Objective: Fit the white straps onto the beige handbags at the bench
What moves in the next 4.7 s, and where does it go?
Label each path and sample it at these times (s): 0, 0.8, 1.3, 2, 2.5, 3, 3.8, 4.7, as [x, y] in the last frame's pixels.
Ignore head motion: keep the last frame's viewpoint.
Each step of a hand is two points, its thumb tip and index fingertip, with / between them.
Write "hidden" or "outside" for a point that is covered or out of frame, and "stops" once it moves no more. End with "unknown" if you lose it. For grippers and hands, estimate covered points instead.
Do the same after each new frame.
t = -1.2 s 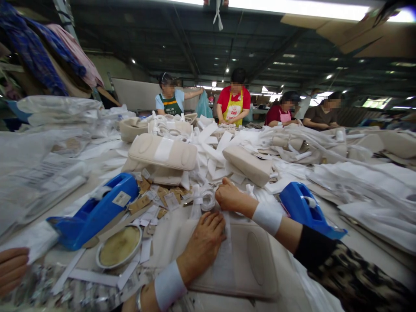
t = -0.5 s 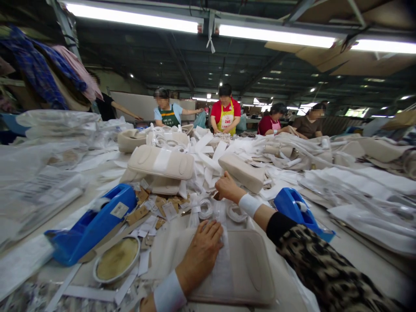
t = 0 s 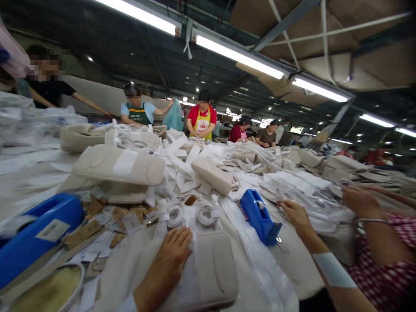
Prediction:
beige handbag with coiled wrapped straps: [195, 270] [201, 258] [205, 251] [198, 277] [198, 274] [195, 274] [193, 252] [202, 283]
right hand: [279, 203]/[276, 204] [289, 222]/[286, 220] [292, 239]/[291, 246] [190, 222]/[189, 224] [189, 217]/[188, 218] [192, 204]/[192, 201] unknown

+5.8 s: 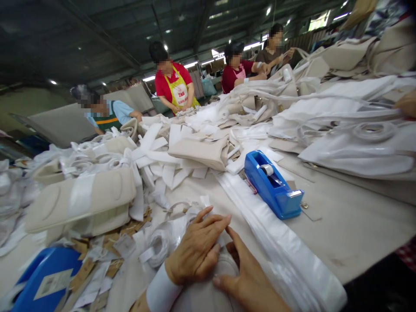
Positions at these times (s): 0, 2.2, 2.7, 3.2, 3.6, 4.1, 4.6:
beige handbag with coiled wrapped straps: [203, 295] hidden hidden [206, 281] [202, 306] hidden hidden
white foam wrapping strip: hidden [128, 124] [203, 206] [265, 239] [258, 272] hidden hidden
right hand: [219, 282]/[227, 228] [144, 150]/[133, 142] [221, 230]/[216, 214] [260, 235]/[256, 209] [252, 262]/[231, 224] unknown

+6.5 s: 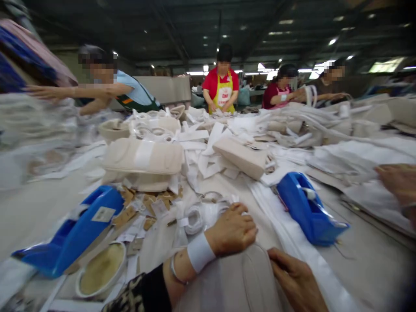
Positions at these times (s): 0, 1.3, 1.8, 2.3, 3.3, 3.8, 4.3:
beige handbag with coiled wrapped straps: [228, 284] [280, 253] [267, 247] [267, 247] hidden hidden [189, 278]
left hand: [258, 234]/[251, 237] [266, 228]/[270, 236] unknown
right hand: [265, 259]/[269, 275] [354, 218]/[337, 202] [377, 166]/[357, 180] [189, 221]/[184, 201] [172, 260]/[185, 247] unknown

